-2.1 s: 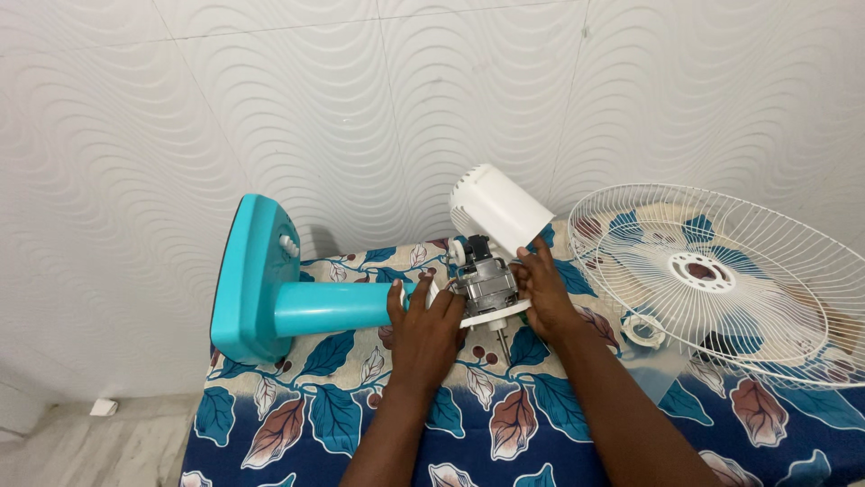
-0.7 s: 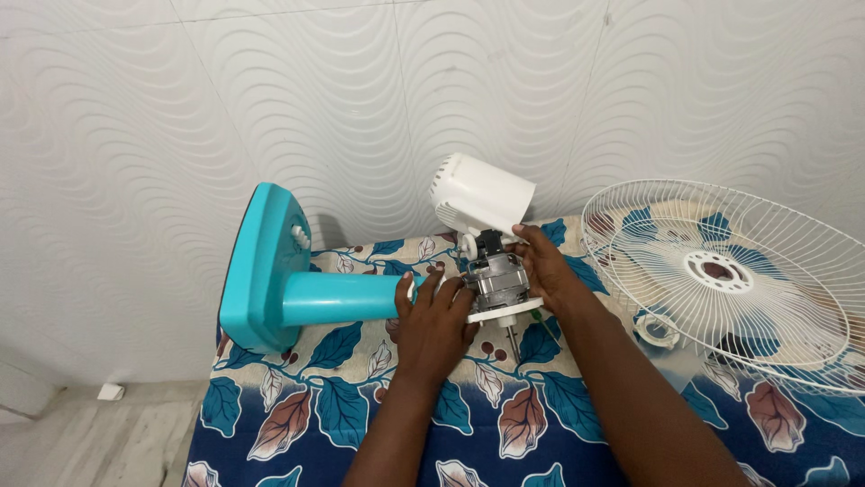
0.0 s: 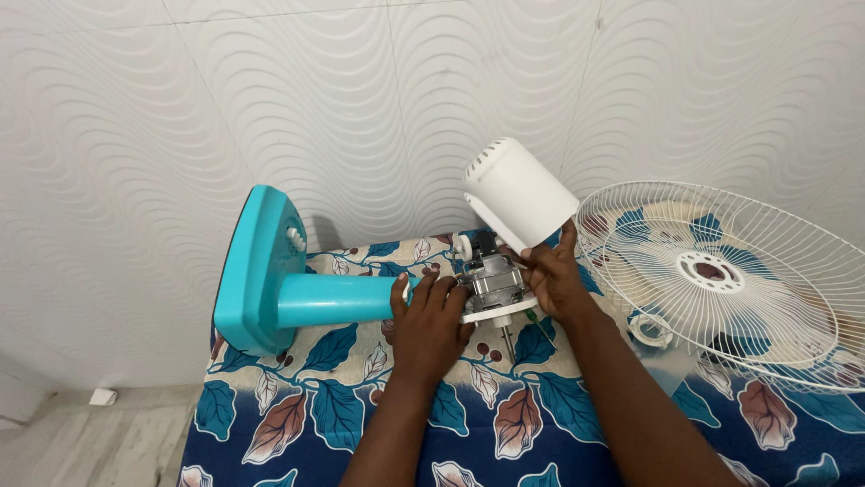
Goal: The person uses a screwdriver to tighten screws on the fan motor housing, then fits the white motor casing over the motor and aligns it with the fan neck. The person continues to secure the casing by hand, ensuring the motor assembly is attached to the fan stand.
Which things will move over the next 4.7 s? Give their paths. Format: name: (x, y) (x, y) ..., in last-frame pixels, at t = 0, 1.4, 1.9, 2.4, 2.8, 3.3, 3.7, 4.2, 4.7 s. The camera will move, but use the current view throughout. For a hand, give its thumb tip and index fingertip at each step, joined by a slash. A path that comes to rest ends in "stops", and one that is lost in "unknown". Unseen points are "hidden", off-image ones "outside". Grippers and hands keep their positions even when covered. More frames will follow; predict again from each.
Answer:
white motor casing: (520, 195) (522, 212) (525, 209) (514, 204) (524, 212) (508, 211) (506, 213) (512, 215) (522, 210)
right hand: (526, 253)/(560, 210) (528, 249)/(561, 222) (550, 241)/(568, 195) (530, 246)/(552, 199) (525, 264)/(561, 201) (523, 268)/(547, 207) (535, 229)/(538, 211) (532, 247)/(551, 204) (538, 223)/(547, 207)

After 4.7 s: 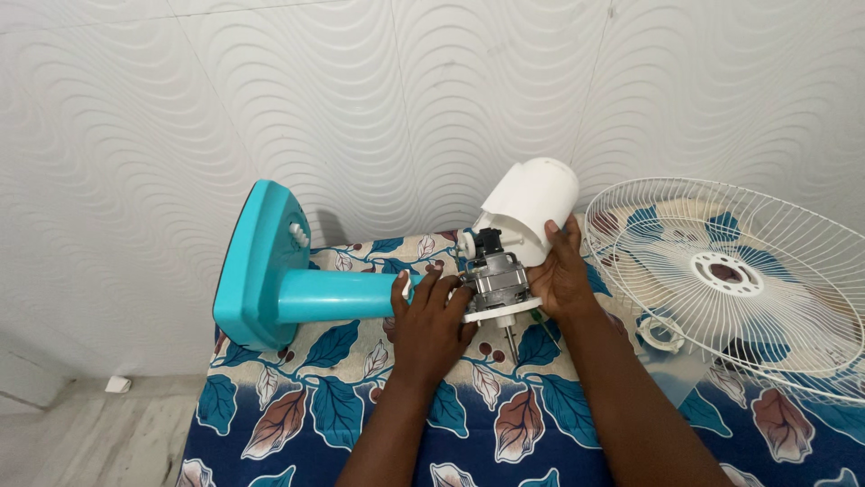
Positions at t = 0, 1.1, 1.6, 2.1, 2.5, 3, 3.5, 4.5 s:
turquoise fan stand with motor: (358, 295) (346, 282) (345, 261) (332, 245) (330, 221) (334, 220) (333, 217) (307, 230)
white motor casing: (530, 208) (486, 229) (486, 232) (478, 272) (472, 303) (468, 317) stops
left hand: (472, 324)/(469, 291) (460, 305)/(452, 282) (458, 297)/(431, 269) (440, 265)/(416, 238) (444, 223)/(426, 221) (438, 217)/(435, 218) (337, 245)/(366, 246) (353, 215)/(326, 217)
right hand: (546, 222)/(556, 206) (513, 257)/(521, 207) (515, 249)/(524, 227) (516, 239)/(500, 245) (520, 260)/(496, 307) (526, 280)/(512, 221) (476, 301)/(483, 240) (486, 293)/(494, 245)

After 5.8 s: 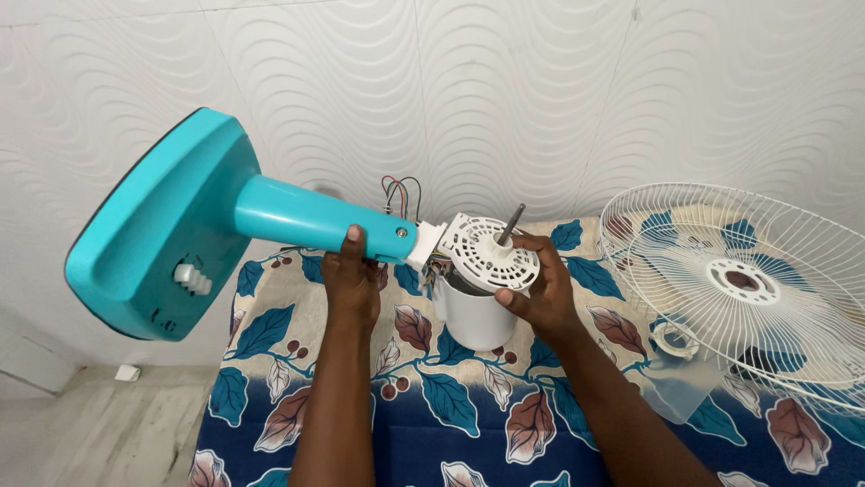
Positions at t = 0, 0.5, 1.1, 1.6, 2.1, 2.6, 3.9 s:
turquoise fan stand with motor: (314, 221) (322, 220) (343, 231) (344, 229) (345, 229) (344, 229) (351, 225)
left hand: (351, 227)/(368, 237) (370, 228)/(383, 205) (357, 235)/(373, 219) (397, 233)/(398, 224) (400, 233)/(416, 221) (411, 235)/(447, 229) (431, 270)/(428, 254)
right hand: (500, 295)/(511, 245) (498, 291)/(517, 244) (506, 290)/(518, 242) (497, 292)/(514, 242) (491, 294)/(519, 223) (488, 301)/(511, 232) (494, 290)/(512, 236)

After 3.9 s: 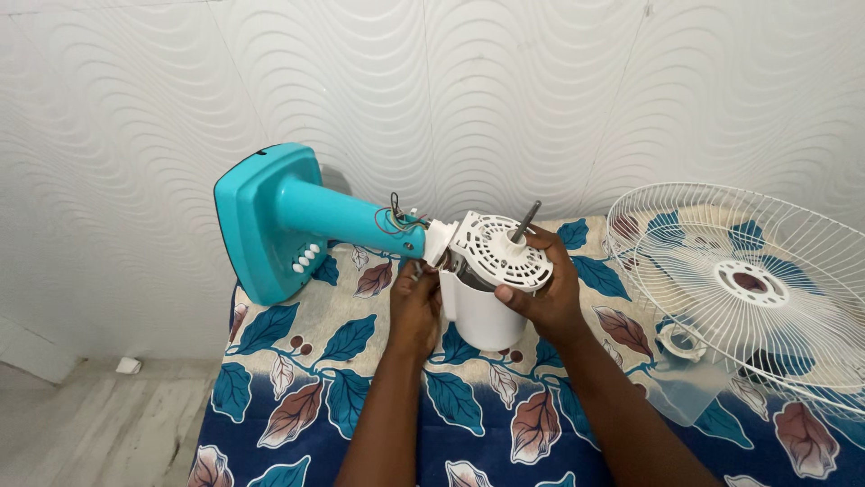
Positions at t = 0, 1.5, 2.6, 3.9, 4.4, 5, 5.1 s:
left hand: (436, 268)/(433, 252) (404, 245)/(394, 239) (415, 252)/(414, 233) (440, 262)/(445, 241) (442, 259)/(457, 247) (463, 272)/(453, 244) (463, 271)/(454, 242)
right hand: (501, 290)/(519, 235) (495, 295)/(526, 242) (497, 293)/(536, 225) (498, 293)/(530, 230) stops

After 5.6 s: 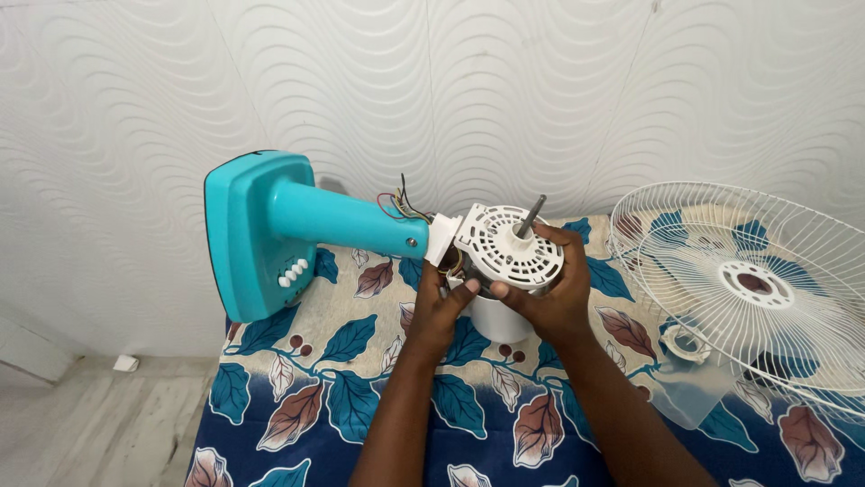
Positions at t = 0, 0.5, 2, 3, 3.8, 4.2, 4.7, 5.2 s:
left hand: (475, 281)/(458, 236) (481, 277)/(453, 242) (464, 264)/(461, 254) (470, 265)/(470, 245) (478, 279)/(467, 255) (477, 282)/(468, 256) (482, 282)/(468, 249) (464, 257)/(467, 253)
right hand: (498, 287)/(535, 232) (497, 285)/(536, 233) (502, 293)/(534, 237) (514, 290)/(537, 225) (518, 282)/(539, 220) (515, 284)/(535, 210) (505, 234)/(502, 220) (504, 235)/(500, 222)

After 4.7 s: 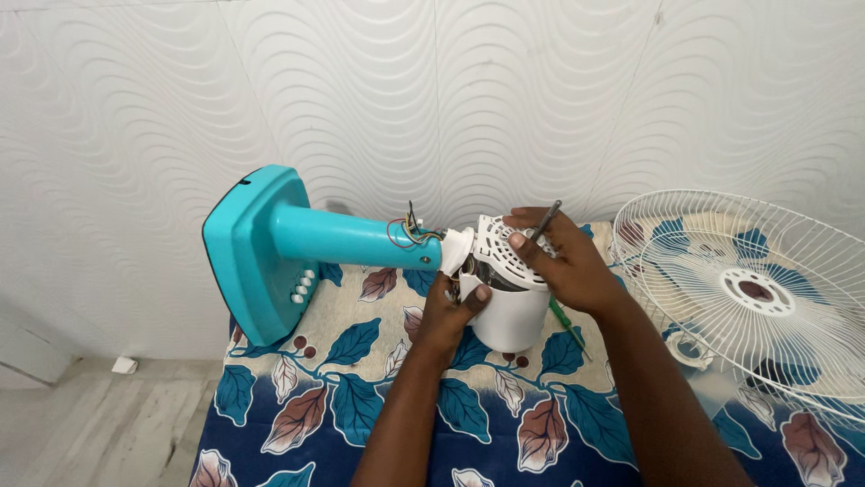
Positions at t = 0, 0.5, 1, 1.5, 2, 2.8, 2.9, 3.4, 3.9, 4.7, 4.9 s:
turquoise fan stand with motor: (361, 239) (361, 239) (362, 240) (363, 239) (355, 242) (360, 240) (357, 241) (362, 240) (356, 219) (339, 239) (335, 265)
white motor casing: (508, 317) (509, 316) (508, 317) (510, 313) (509, 310) (508, 313) (507, 314) (507, 315) (508, 310) (516, 286) (518, 281)
left hand: (489, 286)/(474, 252) (471, 260)/(472, 257) (472, 257)/(478, 254) (476, 280)/(475, 253) (487, 283)/(478, 254) (449, 269)/(446, 235) (397, 259)/(420, 232) (390, 238)/(405, 239) (409, 226)/(393, 221) (394, 232)/(414, 247) (385, 257)/(402, 256)
right hand: (513, 238)/(509, 224) (511, 239)/(507, 226) (513, 237)/(508, 227) (512, 241)/(511, 228) (506, 237)/(505, 223) (557, 245)/(548, 221) (554, 246)/(542, 225) (552, 274)/(548, 239) (558, 271)/(554, 236) (530, 278)/(540, 230) (530, 278)/(530, 238)

